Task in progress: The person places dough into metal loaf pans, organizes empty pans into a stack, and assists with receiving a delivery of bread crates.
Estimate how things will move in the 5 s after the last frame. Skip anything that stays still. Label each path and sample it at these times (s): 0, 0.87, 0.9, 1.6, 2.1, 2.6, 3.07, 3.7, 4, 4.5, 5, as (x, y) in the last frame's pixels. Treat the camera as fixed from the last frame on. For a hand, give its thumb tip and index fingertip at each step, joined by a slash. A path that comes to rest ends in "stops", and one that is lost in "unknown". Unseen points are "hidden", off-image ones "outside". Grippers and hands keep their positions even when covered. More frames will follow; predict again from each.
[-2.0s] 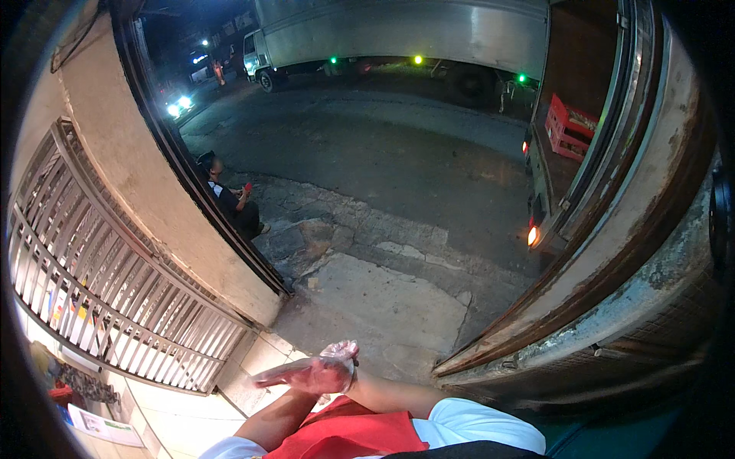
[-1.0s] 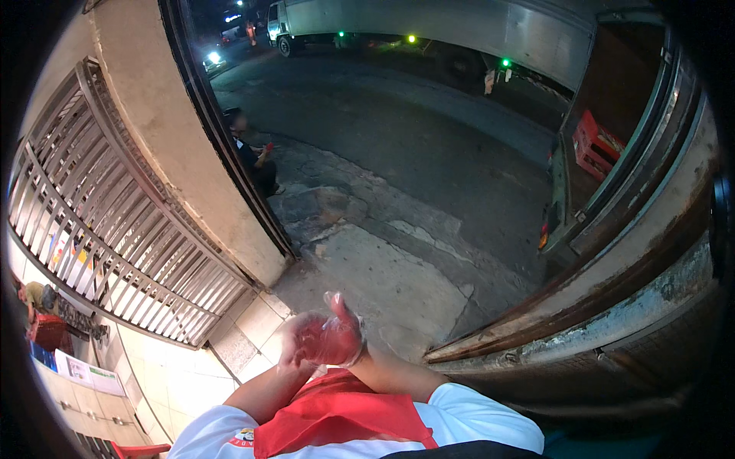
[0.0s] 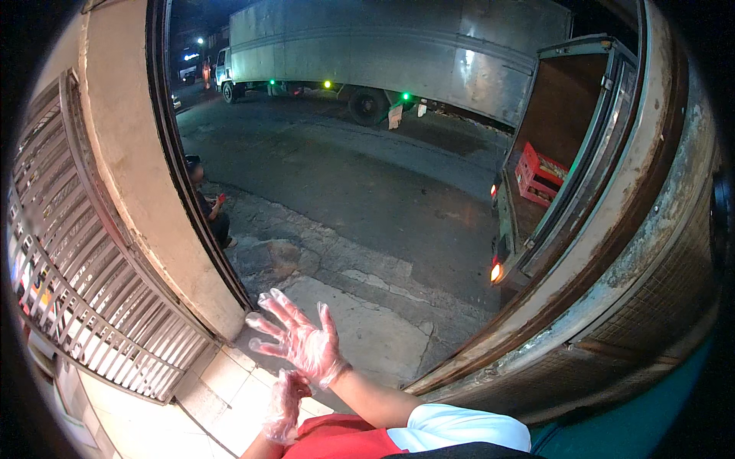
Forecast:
left hand: (284, 373)/(301, 376) (315, 394)/(315, 408) (315, 394)/(315, 408) (321, 408)/(318, 417) outside outside outside outside outside outside outside
right hand: (327, 304)/(273, 297) (306, 322)/(269, 320) (306, 322)/(270, 319) (290, 340)/(267, 352) (309, 411)/(316, 417) outside outside outside outside (444, 396)/(456, 377) (553, 312)/(598, 314)

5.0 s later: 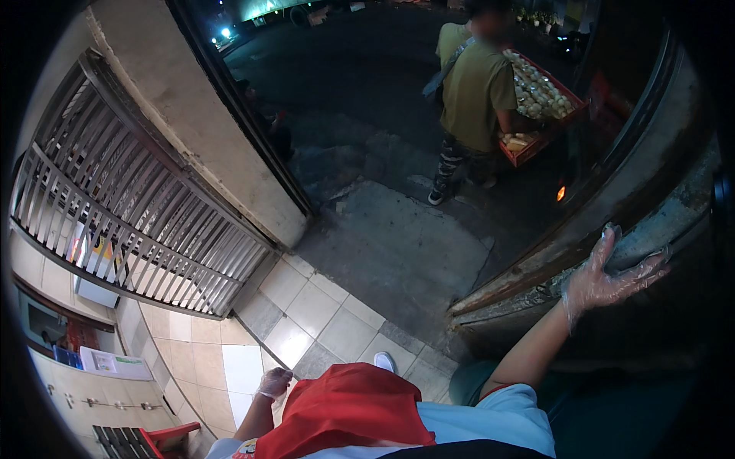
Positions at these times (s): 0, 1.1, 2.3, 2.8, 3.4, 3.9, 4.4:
left hand: (291, 374)/(290, 378) (291, 378)/(289, 382) (296, 385)/(292, 386) (292, 391)/(289, 388) (292, 396)/(296, 394) (328, 412)/(330, 409) outside/(346, 458)
right hand: (616, 231)/(659, 248) (621, 240)/(662, 255) (621, 248)/(660, 267) (616, 257)/(653, 263) outside/(423, 455) outside outside

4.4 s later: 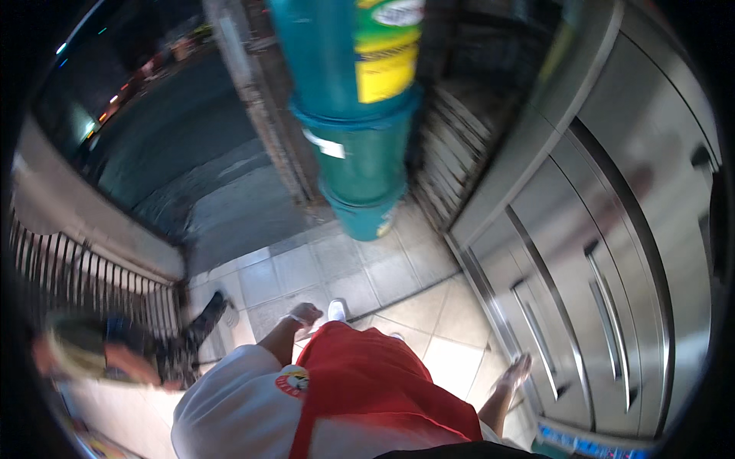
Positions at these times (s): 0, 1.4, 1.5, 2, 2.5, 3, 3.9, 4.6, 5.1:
teal lidded shortening bucket: (350, 46) (358, 23) (352, 23) (350, 28) (348, 23) (335, 23) (345, 31) (322, 24) (295, 28)
left hand: (320, 316)/(315, 318) outside outside outside outside outside unknown
right hand: (522, 352)/(526, 350) (424, 90)/(424, 92) (419, 82)/(419, 83) (423, 59)/(411, 61) (419, 99)/(418, 98) (386, 122)/(365, 143) (390, 138)/(369, 126) outside outside

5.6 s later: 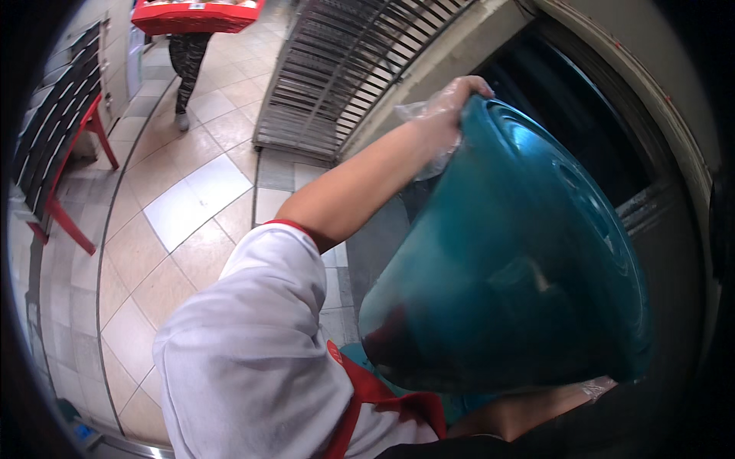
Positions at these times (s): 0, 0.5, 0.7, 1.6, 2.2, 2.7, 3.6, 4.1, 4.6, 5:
teal lidded shortening bucket: (511, 264) (288, 288) (243, 302) (379, 322) stops
green bucket with white label: (384, 371) (384, 371) (384, 371) (384, 371) (384, 371) (384, 371) (393, 406) (411, 394) (411, 398) (402, 410)
round teal bucket lid: (470, 393) (470, 393) (470, 393) (470, 393) (470, 393) (470, 393) (479, 393) (481, 393) (477, 403) (461, 425)
left hand: (490, 95)/(492, 102) (239, 209)/(246, 213) (186, 258)/(186, 258) (166, 275)/(170, 269) (241, 228)/(237, 237) (394, 325)/(390, 323) (470, 375)/(464, 353) (432, 391)/(432, 373) (339, 259)/(336, 257) (308, 221)/(303, 221)
right hand: (596, 337)/(593, 323) (400, 342)/(393, 332) (338, 333)/(329, 328) (222, 429)/(227, 437) (162, 440)/(161, 435) (292, 432)/(293, 433) (489, 441)/(489, 451) (462, 429)/(473, 444) (441, 433)/(440, 449) outside

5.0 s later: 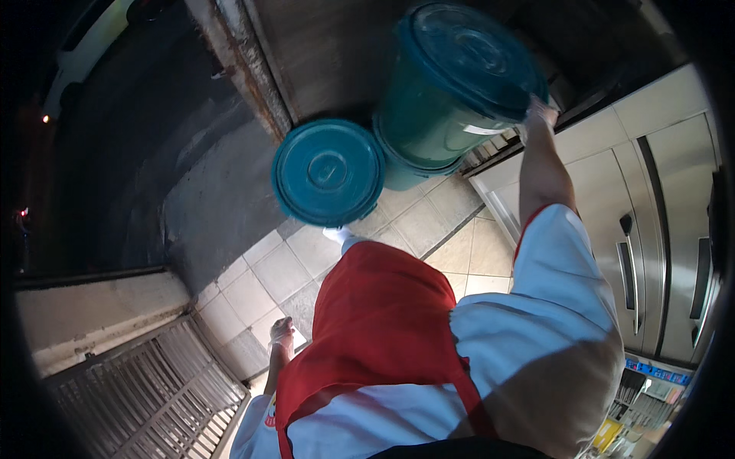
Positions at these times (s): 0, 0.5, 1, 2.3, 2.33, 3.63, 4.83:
green bucket with white label: (442, 115) (442, 108) (464, 136) (403, 374) (408, 373) (400, 368) (400, 368)
round teal bucket lid: (474, 60) (474, 58) (500, 78) (405, 397) (411, 395) (419, 409) hidden
left hand: (290, 314)/(291, 316) (329, 187)/(329, 186) (456, 70)/(433, 76) (431, 406)/(436, 410) (434, 404)/(440, 408) (474, 403)/(469, 398) (531, 351)/(531, 347)
right hand: (530, 91)/(536, 99) (539, 92)/(546, 97) (556, 76)/(547, 79) (395, 360)/(391, 350) (398, 356)/(394, 346) (425, 394)/(418, 388) (420, 340)/(410, 332)

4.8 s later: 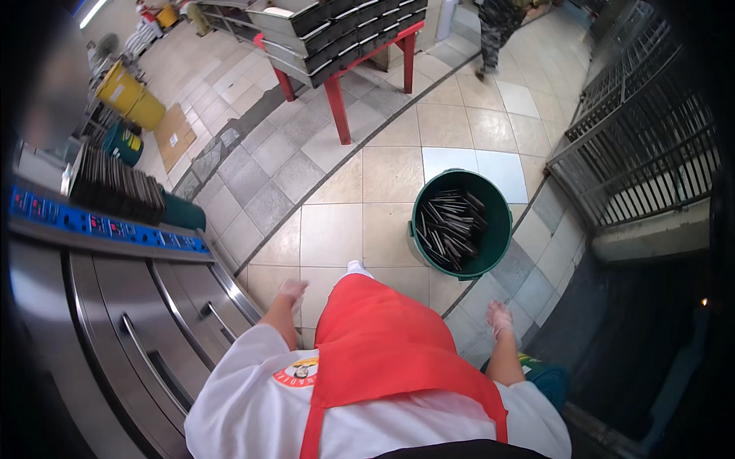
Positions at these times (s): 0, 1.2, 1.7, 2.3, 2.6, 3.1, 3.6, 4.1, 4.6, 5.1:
flat metal loaf pan cover: hidden (434, 233) (497, 214) (438, 54) (388, 40) (379, 35) (342, 14) outside hidden hidden
metal loaf pan with dough: hidden hidden hidden outside (317, 2) outside outside outside hidden hidden
left hand: (308, 283)/(304, 285) (259, 169)/(257, 172) (246, 152)/(244, 154) outside outside outside outside outside (246, 94)/(245, 96) (215, 118)/(211, 123)
right hand: (491, 302)/(492, 303) (422, 225)/(422, 229) (512, 239)/(517, 251) (471, 69)/(475, 80) (444, 40)/(448, 48) (429, 30)/(433, 37) (380, 7)/(397, 15) (356, 0)/(372, 11) (448, 240)/(446, 243) (451, 262)/(447, 267)

